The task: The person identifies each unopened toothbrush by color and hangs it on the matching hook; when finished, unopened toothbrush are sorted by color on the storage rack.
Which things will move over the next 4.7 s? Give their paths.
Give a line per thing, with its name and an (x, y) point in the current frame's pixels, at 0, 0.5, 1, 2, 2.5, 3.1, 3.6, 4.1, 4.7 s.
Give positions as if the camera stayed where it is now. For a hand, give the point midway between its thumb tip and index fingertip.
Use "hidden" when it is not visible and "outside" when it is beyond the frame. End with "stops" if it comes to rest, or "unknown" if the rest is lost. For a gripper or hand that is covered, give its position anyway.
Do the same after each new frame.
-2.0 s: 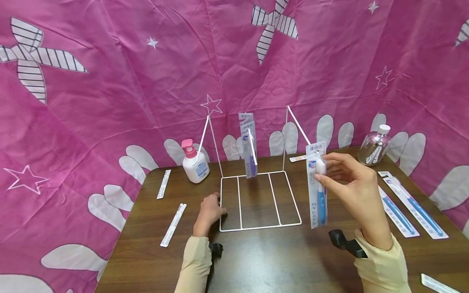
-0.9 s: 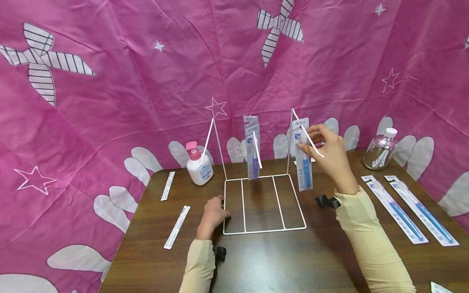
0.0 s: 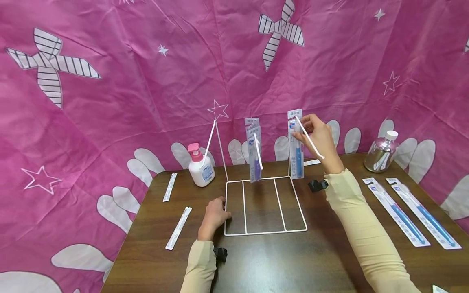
packaged blue toothbrush: (395, 211) (395, 211) (395, 211) (395, 211) (392, 204) (388, 195) hidden hidden (379, 167)
right hand: (295, 128) (295, 129) (297, 135) (369, 179) unknown

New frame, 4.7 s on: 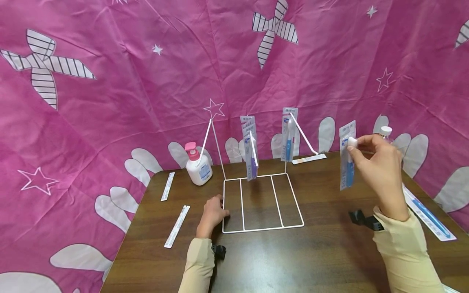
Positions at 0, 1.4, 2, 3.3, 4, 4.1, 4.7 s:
packaged blue toothbrush: (347, 156) (321, 182) (309, 173) (295, 144) (292, 140) stops
right hand: (353, 145) (324, 171) (313, 157) (295, 127) (295, 130) (295, 133) (337, 159)

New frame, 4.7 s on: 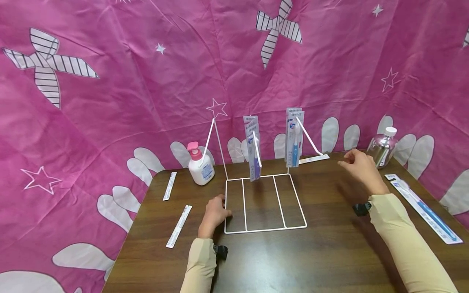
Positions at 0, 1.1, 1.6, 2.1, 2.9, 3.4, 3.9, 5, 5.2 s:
packaged blue toothbrush: (422, 208) (422, 208) (448, 228) (429, 219) (371, 192) (351, 175) (340, 185) (317, 175) (311, 168)

